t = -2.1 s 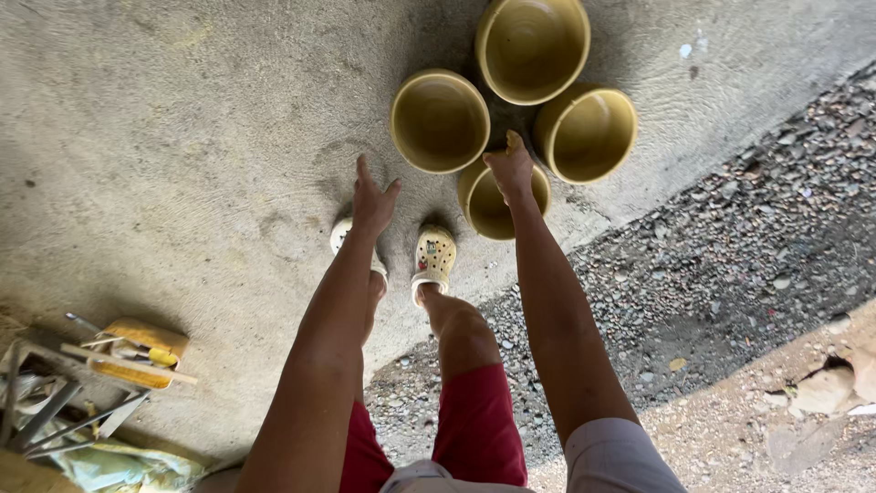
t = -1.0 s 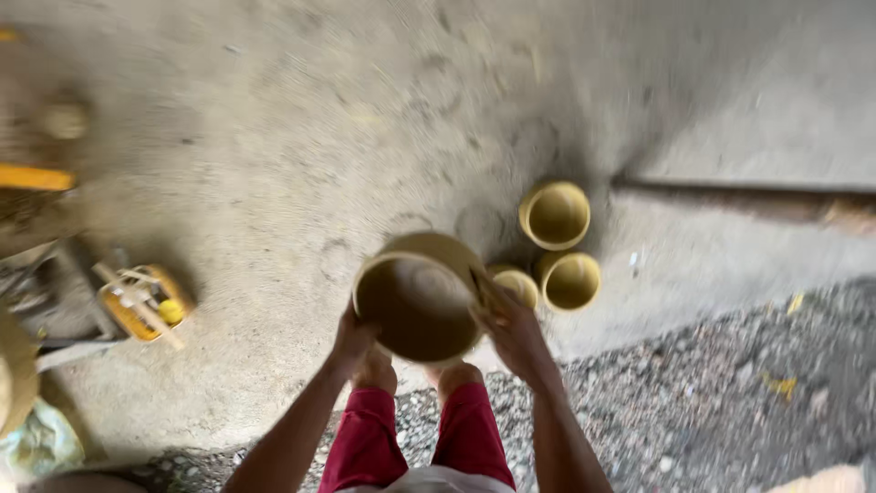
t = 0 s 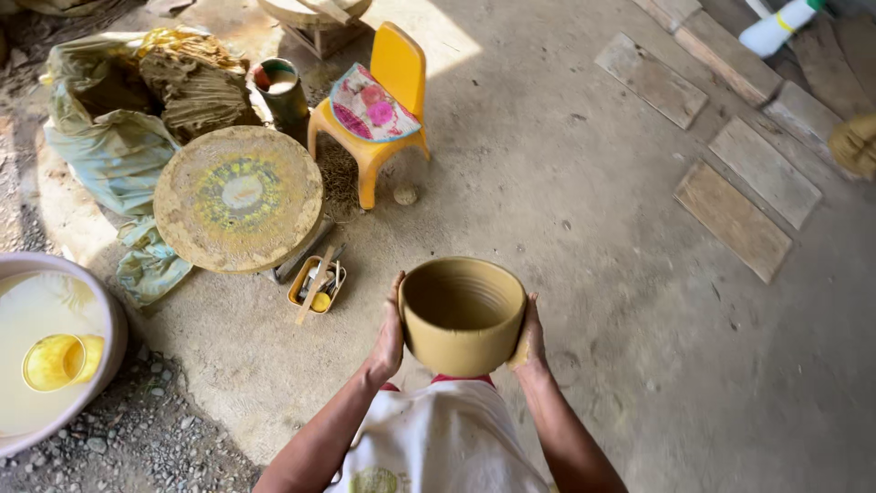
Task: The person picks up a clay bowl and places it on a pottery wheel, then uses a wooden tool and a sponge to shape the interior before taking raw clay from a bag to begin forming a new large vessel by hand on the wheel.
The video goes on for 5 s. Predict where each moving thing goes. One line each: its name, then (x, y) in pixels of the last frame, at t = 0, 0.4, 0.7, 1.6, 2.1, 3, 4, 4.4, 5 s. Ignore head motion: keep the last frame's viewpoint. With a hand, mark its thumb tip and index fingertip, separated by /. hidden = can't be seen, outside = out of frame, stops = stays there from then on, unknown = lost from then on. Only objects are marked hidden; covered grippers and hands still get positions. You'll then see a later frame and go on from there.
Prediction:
clay bowl: (463, 314) (484, 216) (478, 176) (310, 170) (292, 197) (256, 210) (246, 165) stops
yellow plastic chair: (372, 112) (372, 112) (372, 112) (372, 112) (372, 112) (372, 112) (364, 157) (370, 169) (357, 161)
left hand: (388, 303)/(398, 275) (426, 212)/(430, 206) (432, 170)/(415, 171) (291, 236)/(297, 227) (304, 255)/(305, 249) (274, 239)/(263, 247) (336, 159)/(351, 177) (350, 167)/(363, 175) (339, 161)/(339, 178)
right hand: (536, 298)/(503, 287) (535, 170)/(505, 181) (523, 123)/(495, 140) (274, 96)/(273, 123) (234, 151)/(245, 177) (225, 185)/(228, 205) (204, 90)/(190, 91) (211, 135)/(204, 140) (212, 122)/(204, 126)

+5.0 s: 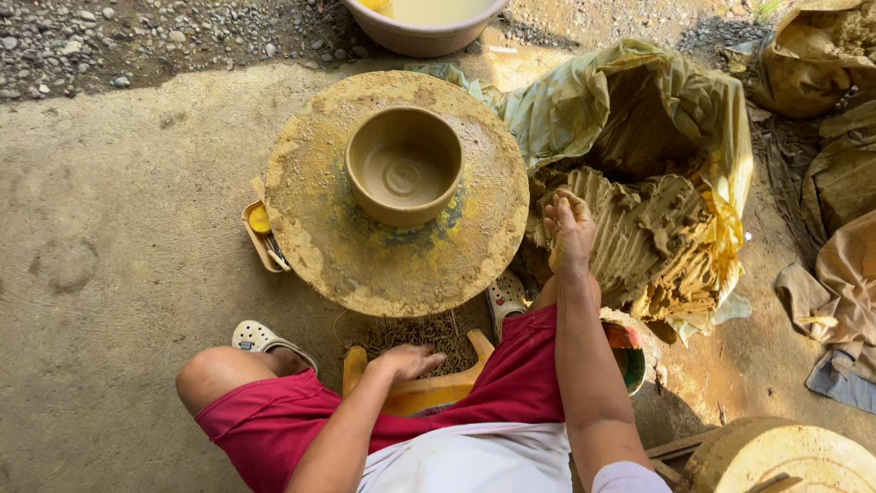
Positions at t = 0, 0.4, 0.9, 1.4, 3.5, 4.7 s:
wooden paddle: (775, 485) hidden hidden hidden (615, 366) (680, 377)
left hand: (446, 364)/(435, 352) (331, 190)/(313, 174) (345, 182)/(342, 165) (356, 174)/(340, 147) (198, 365)/(178, 359) (331, 403)/(311, 385)
right hand: (559, 206)/(559, 195) (479, 190)/(484, 177) (455, 177)/(460, 169) (441, 181)/(454, 149) (635, 411)/(630, 381) (707, 380)/(736, 371)

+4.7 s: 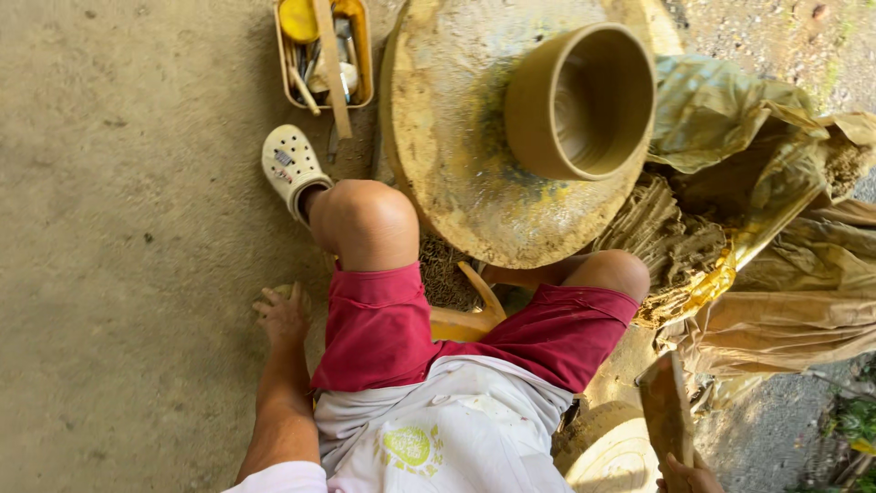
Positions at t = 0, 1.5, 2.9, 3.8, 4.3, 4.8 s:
wooden paddle: (668, 414) (690, 243) (552, 198) (566, 202) (545, 185) (552, 190)
round stone: (283, 296) (538, 304) (578, 125) stops
left hand: (313, 304)/(296, 276) (499, 265)/(561, 264) (609, 108)/(593, 95) (615, 117)/(595, 99) (607, 112)/(584, 91) (613, 113)/(593, 95)
right hand: (712, 433)/(729, 432) (676, 353)/(667, 314) (521, 246)/(558, 218) (523, 246)/(557, 228) (507, 243)/(539, 219) (523, 246)/(557, 220)

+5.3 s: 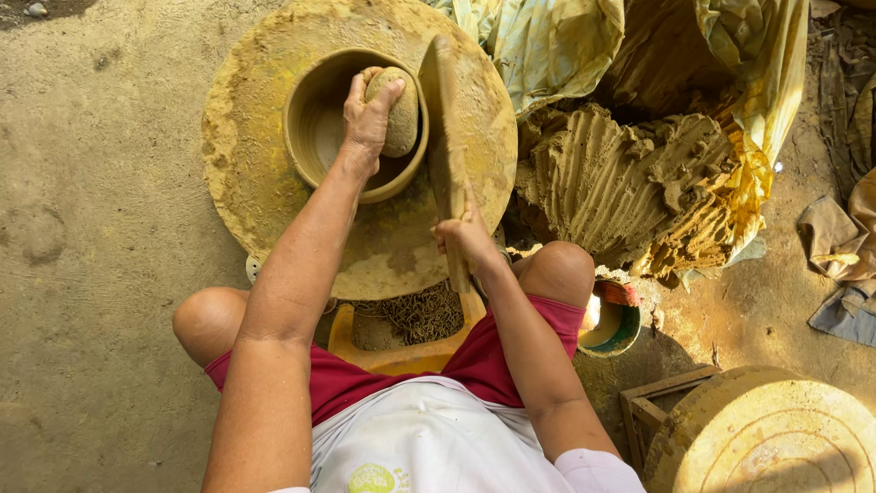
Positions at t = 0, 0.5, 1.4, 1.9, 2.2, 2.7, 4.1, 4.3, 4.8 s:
wooden paddle: (446, 162) (454, 179) (445, 177) (458, 165) (445, 173) (455, 179) (443, 171) (460, 173) (457, 181)
round stone: (393, 111) (393, 124) (392, 130) (392, 125) (395, 126) (394, 124) (391, 125) (401, 124) (399, 128)
left hand: (400, 84)/(387, 70) (402, 101)/(392, 86) (403, 105)/(394, 89) (401, 102)/(387, 85) (405, 104)/(394, 88) stops
right hand: (440, 232)/(476, 185) (430, 249)/(471, 202) (436, 246)/(459, 208) (444, 234)/(476, 195) (435, 246)/(474, 195) (431, 248)/(472, 195) (440, 248)/(474, 193) (439, 245)/(473, 196) (433, 248)/(473, 202)

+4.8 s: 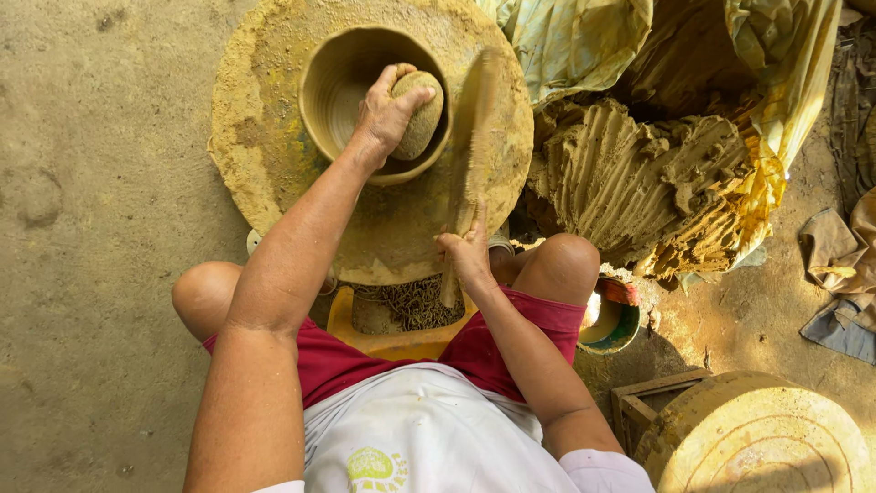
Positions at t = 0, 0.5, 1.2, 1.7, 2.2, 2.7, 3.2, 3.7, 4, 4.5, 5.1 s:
wooden paddle: (469, 171) (429, 204) (736, 328) (859, 450) (755, 490) outside stops
round stone: (415, 114) (60, 208) (275, 394) hidden hidden hidden hidden hidden hidden hidden hidden
lump of raw clay: hidden hidden hidden hidden hidden hidden hidden hidden (624, 242) (553, 264) (483, 274)
left hand: (426, 89)/(414, 71) outside/(6, 150) (240, 383)/(259, 383) (302, 376)/(305, 378) (293, 372)/(279, 369) (314, 340)/(298, 334) (473, 328)/(475, 308) (464, 328)/(466, 301) (442, 333)/(443, 302) (521, 244)/(531, 221) (458, 247)/(478, 228)
right hand: (440, 239)/(481, 194) (395, 247)/(449, 220) (642, 317)/(669, 264) (755, 404)/(841, 438) (688, 454)/(749, 492) (636, 362)/(686, 356) (612, 247)/(639, 223) (606, 250)/(619, 240) (601, 243)/(607, 246) (594, 304)/(622, 252) (597, 228)/(616, 208)

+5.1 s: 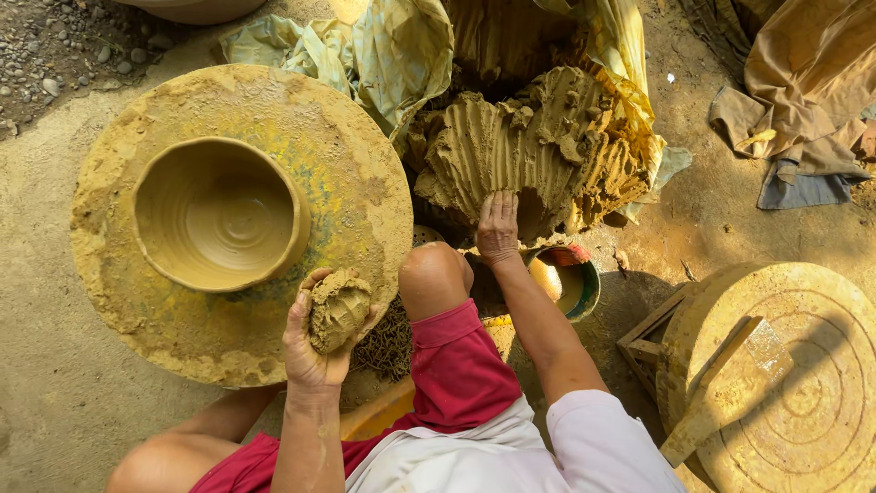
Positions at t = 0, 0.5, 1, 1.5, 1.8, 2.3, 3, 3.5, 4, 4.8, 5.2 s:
lump of raw clay: (339, 310) (337, 311) (303, 353) (285, 336) (320, 353) (303, 350) (294, 375) (294, 363) (287, 357) (289, 364) (257, 389)
left hand: (298, 298)/(322, 272) (282, 297)/(329, 270) (232, 342)/(290, 310) (223, 345)/(256, 295) (273, 340)/(314, 297) (256, 338)/(285, 303) (240, 368)/(278, 327) (233, 382)/(281, 323) (215, 354)/(267, 302) (222, 366)/(275, 327) (195, 396)/(240, 343)
right hand: (489, 214)/(494, 190) (477, 224)/(490, 210) (490, 232)/(510, 227) (621, 279)/(607, 228) (365, 353)/(369, 302) (465, 207)/(468, 174) (464, 228)/(475, 216) (709, 162)/(660, 147) (477, 185)/(484, 162) (460, 220)/(459, 216) (542, 175)/(553, 166)

